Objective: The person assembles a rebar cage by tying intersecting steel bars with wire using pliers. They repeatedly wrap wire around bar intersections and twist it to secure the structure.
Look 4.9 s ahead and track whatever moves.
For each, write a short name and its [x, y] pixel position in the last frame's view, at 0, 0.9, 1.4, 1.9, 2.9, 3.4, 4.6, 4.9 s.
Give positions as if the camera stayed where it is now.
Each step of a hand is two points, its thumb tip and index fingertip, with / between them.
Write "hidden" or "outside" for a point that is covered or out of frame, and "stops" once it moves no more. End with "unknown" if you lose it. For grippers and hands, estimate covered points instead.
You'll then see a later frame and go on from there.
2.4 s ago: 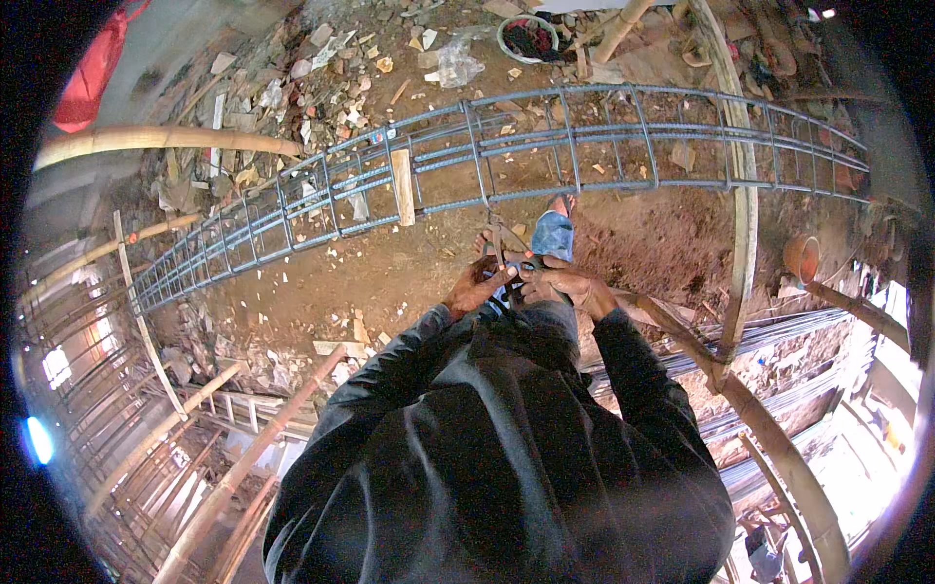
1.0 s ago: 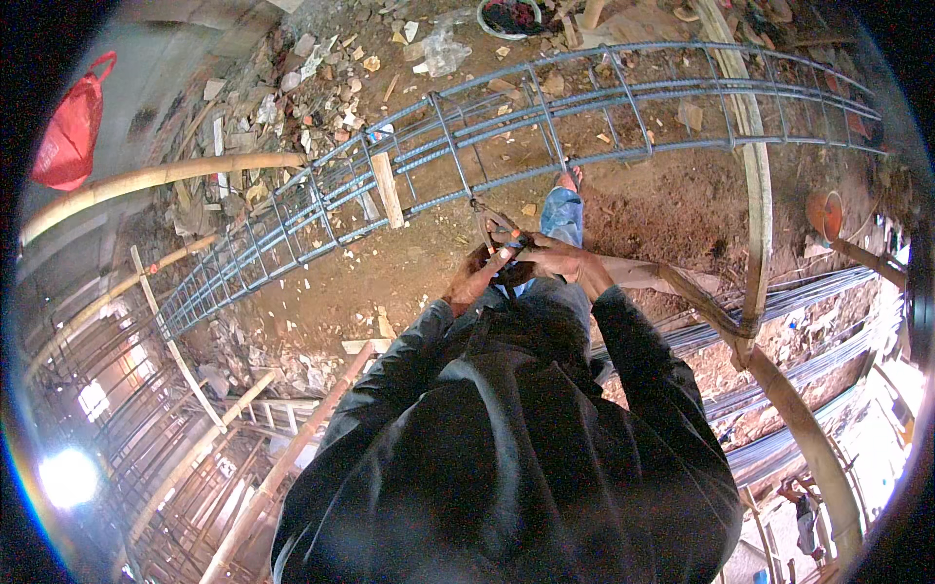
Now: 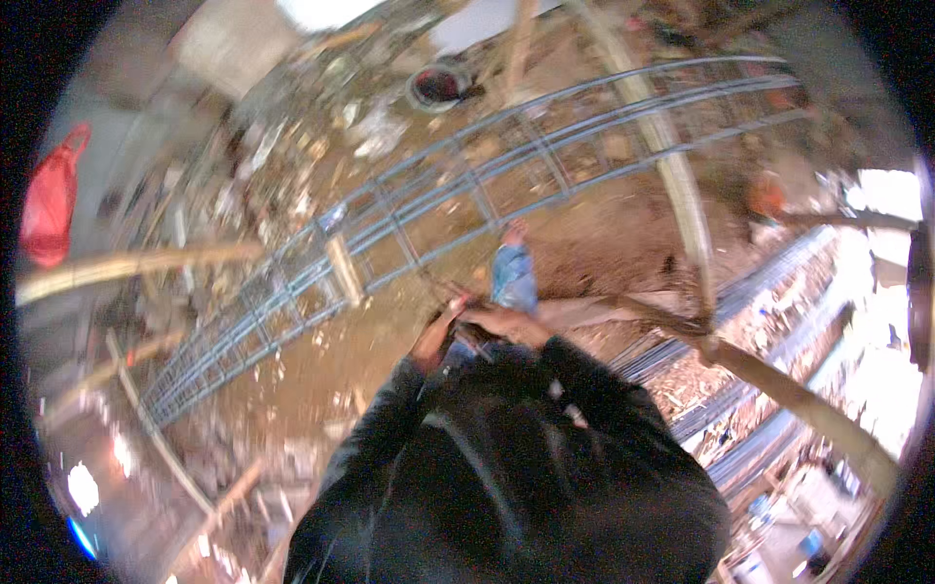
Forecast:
left hand: [453, 301]/[469, 299] [452, 243]/[473, 259] [455, 226]/[479, 239] [460, 240]/[486, 259] [481, 248]/[491, 263] [474, 254]/[486, 260] [463, 254]/[476, 267] [463, 260]/[469, 267]
right hand: [458, 317]/[453, 323] [470, 298]/[472, 288] [466, 271]/[470, 257] [466, 285]/[469, 269] [465, 285]/[474, 268] [471, 289]/[478, 270] [464, 296]/[471, 272] [454, 298]/[462, 272]

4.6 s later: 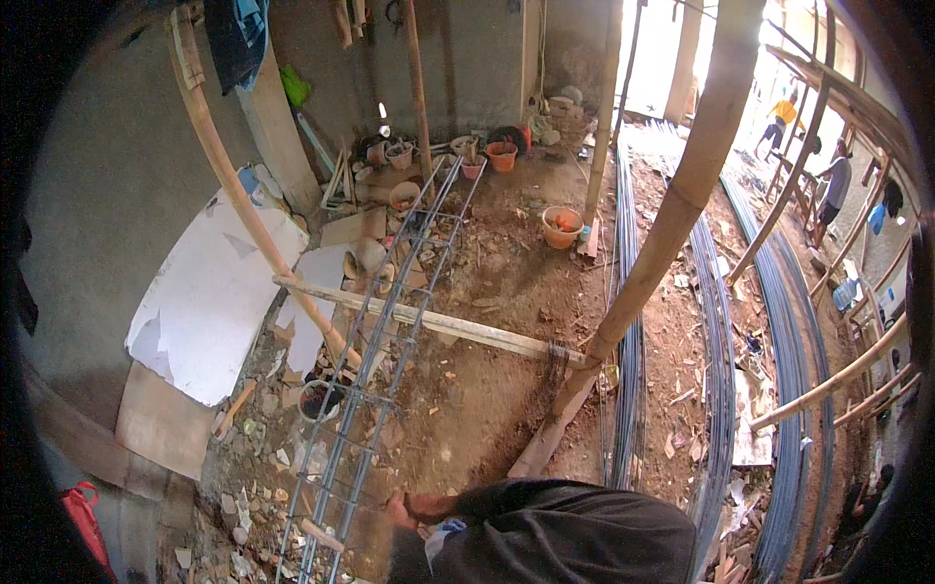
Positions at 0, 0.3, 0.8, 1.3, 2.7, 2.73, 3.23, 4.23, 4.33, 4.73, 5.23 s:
left hand: [394, 486]/[411, 487] [399, 490]/[408, 491] [412, 490]/[416, 495] [415, 491]/[415, 498] [420, 488]/[423, 499] [421, 488]/[425, 499] [398, 501]/[422, 501] [399, 483]/[409, 487] [404, 480]/[411, 481] [409, 482]/[416, 488] [395, 491]/[411, 492]
right hand: [414, 508]/[409, 492] [412, 514]/[404, 496] [433, 524]/[426, 504] [434, 524]/[430, 508] [448, 518]/[441, 512] [448, 518]/[441, 512] [417, 525]/[419, 530] [427, 519]/[423, 498] [438, 517]/[426, 488] [465, 508]/[453, 495] [435, 514]/[435, 514]

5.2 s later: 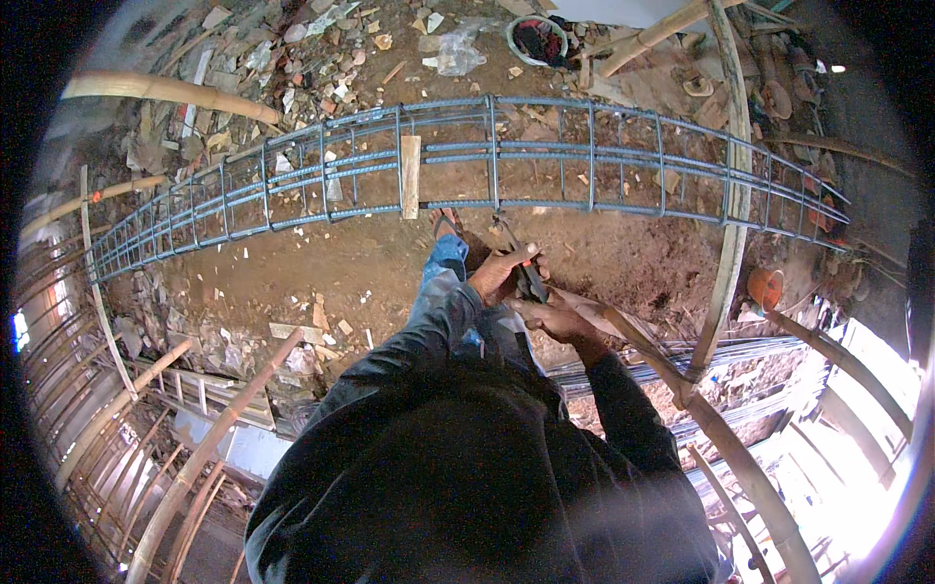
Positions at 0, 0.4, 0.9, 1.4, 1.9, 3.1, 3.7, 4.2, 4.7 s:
metal pliers with black and orange handles: [522, 260] [525, 258] [528, 248] [531, 254] [521, 262] [532, 259] [563, 260] [579, 257] hidden
left hand: [533, 242]/[536, 259] [539, 227]/[534, 251] [541, 231]/[547, 241] [553, 245]/[554, 265] [537, 250]/[547, 274] [482, 217]/[468, 198] [491, 181]/[485, 185] [493, 184]/[491, 191] [497, 193]/[493, 196]
right hand: [520, 303]/[518, 299] [522, 302]/[546, 272] [545, 277]/[559, 262] [524, 295]/[534, 273] [522, 312]/[510, 304] [531, 281]/[520, 286] [555, 283]/[560, 265] [579, 281]/[589, 265] [614, 293]/[621, 265]

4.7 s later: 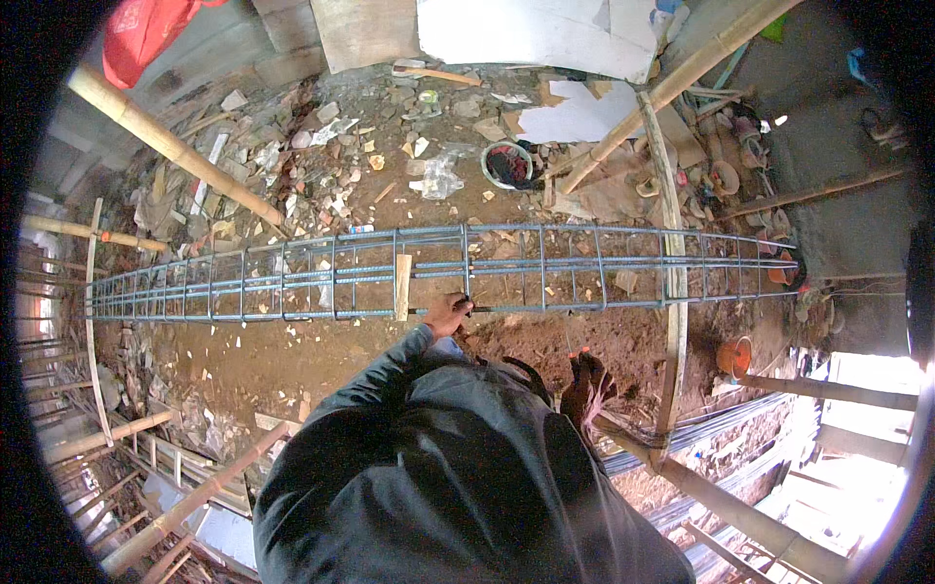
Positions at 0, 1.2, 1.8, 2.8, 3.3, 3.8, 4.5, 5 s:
metal pliers with black and orange handles: hidden [512, 247] [510, 248] [496, 265] stops
thin strand of tie wire: hidden hidden hidden hidden [655, 442] [652, 442] [662, 451] [692, 476]
left hand: [470, 304]/[467, 306] [412, 278]/[404, 271] [410, 292]/[396, 268] [371, 279]/[366, 276] [385, 271]/[344, 264] [442, 279]/[420, 264] [456, 290]/[435, 277] [476, 281]/[459, 265]
right hand: [572, 379]/[576, 354] [502, 265]/[500, 249] [496, 272]/[499, 263] [571, 342]/[577, 334] [654, 447]/[652, 447] [655, 445]/[654, 446] [668, 453]/[661, 451] [698, 476]/[690, 473]

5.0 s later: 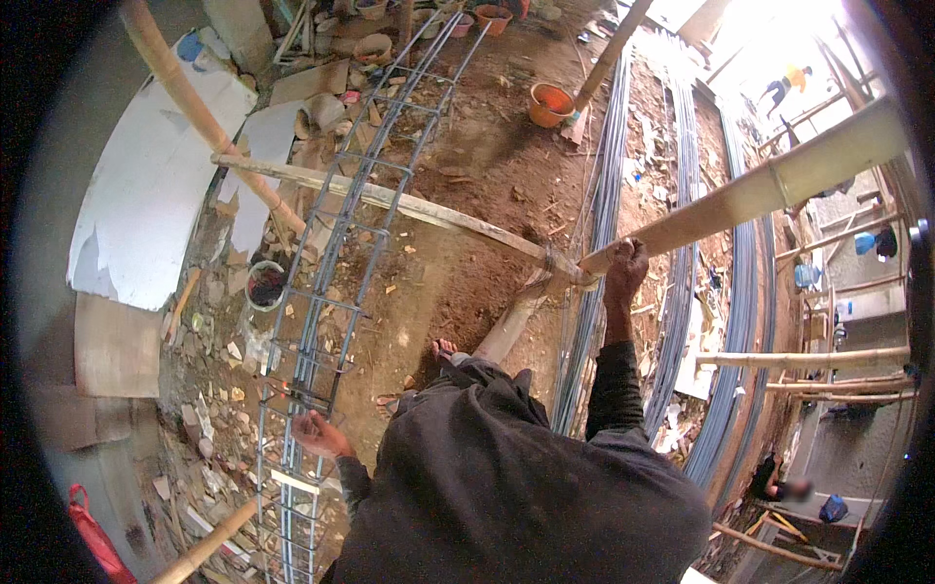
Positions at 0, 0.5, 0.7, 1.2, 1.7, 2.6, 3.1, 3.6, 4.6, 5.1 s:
thin strand of tie wire: [617, 250] [649, 239] [648, 229] [671, 239] [670, 246] [402, 293] [373, 296] [385, 306] [434, 318] [434, 324]
left hand: [310, 410]/[297, 415] [310, 388]/[302, 390] [315, 376]/[308, 374] [369, 342]/[373, 340] [436, 340]/[448, 342] [357, 195]/[379, 203] [308, 202]/[323, 223] [317, 239]/[306, 265] [365, 247]/[387, 247] [361, 270]/[332, 267]
right hand: [620, 243]/[612, 249] [640, 230]/[643, 231] [647, 222]/[647, 228] [671, 231]/[668, 232] [681, 246]/[677, 242] [451, 399]/[446, 386] [451, 386]/[450, 374] [480, 375]/[463, 348] [489, 366]/[490, 360] [504, 364]/[508, 357]

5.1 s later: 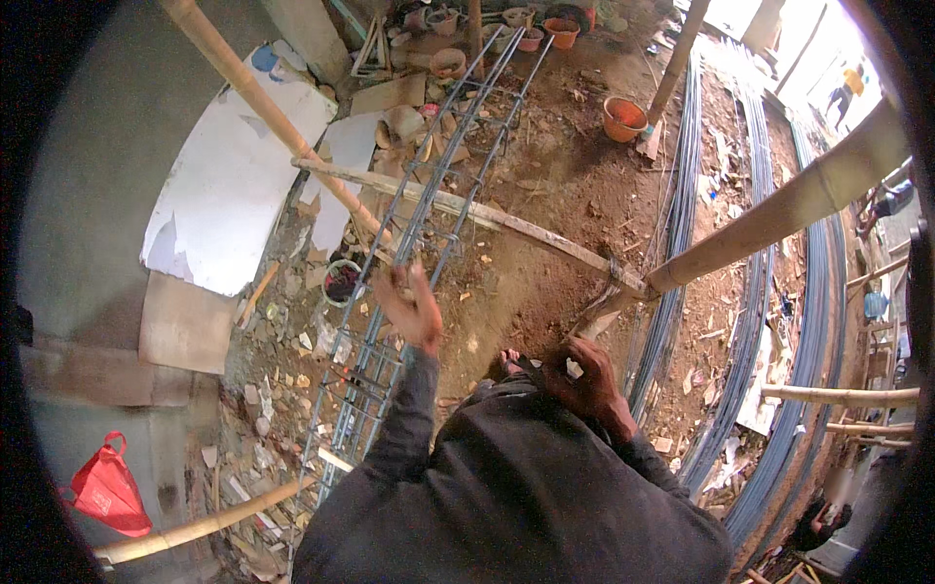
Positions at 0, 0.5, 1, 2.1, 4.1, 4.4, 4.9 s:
thin strand of tie wire: [489, 324] [535, 299] [551, 269] [622, 250] [624, 330] [647, 323] [679, 350]
left hand: [426, 268]/[400, 265] [495, 209]/[502, 225] [435, 147]/[450, 163] [504, 143]/[509, 184] [620, 289]/[636, 272] [626, 296]/[640, 282] [651, 320]/[649, 308]
right hand: [553, 369]/[557, 362] [572, 379]/[578, 371] [628, 368]/[653, 377] [764, 427]/[767, 300] [612, 346]/[616, 346] [634, 347]/[657, 350] [719, 373]/[702, 386]

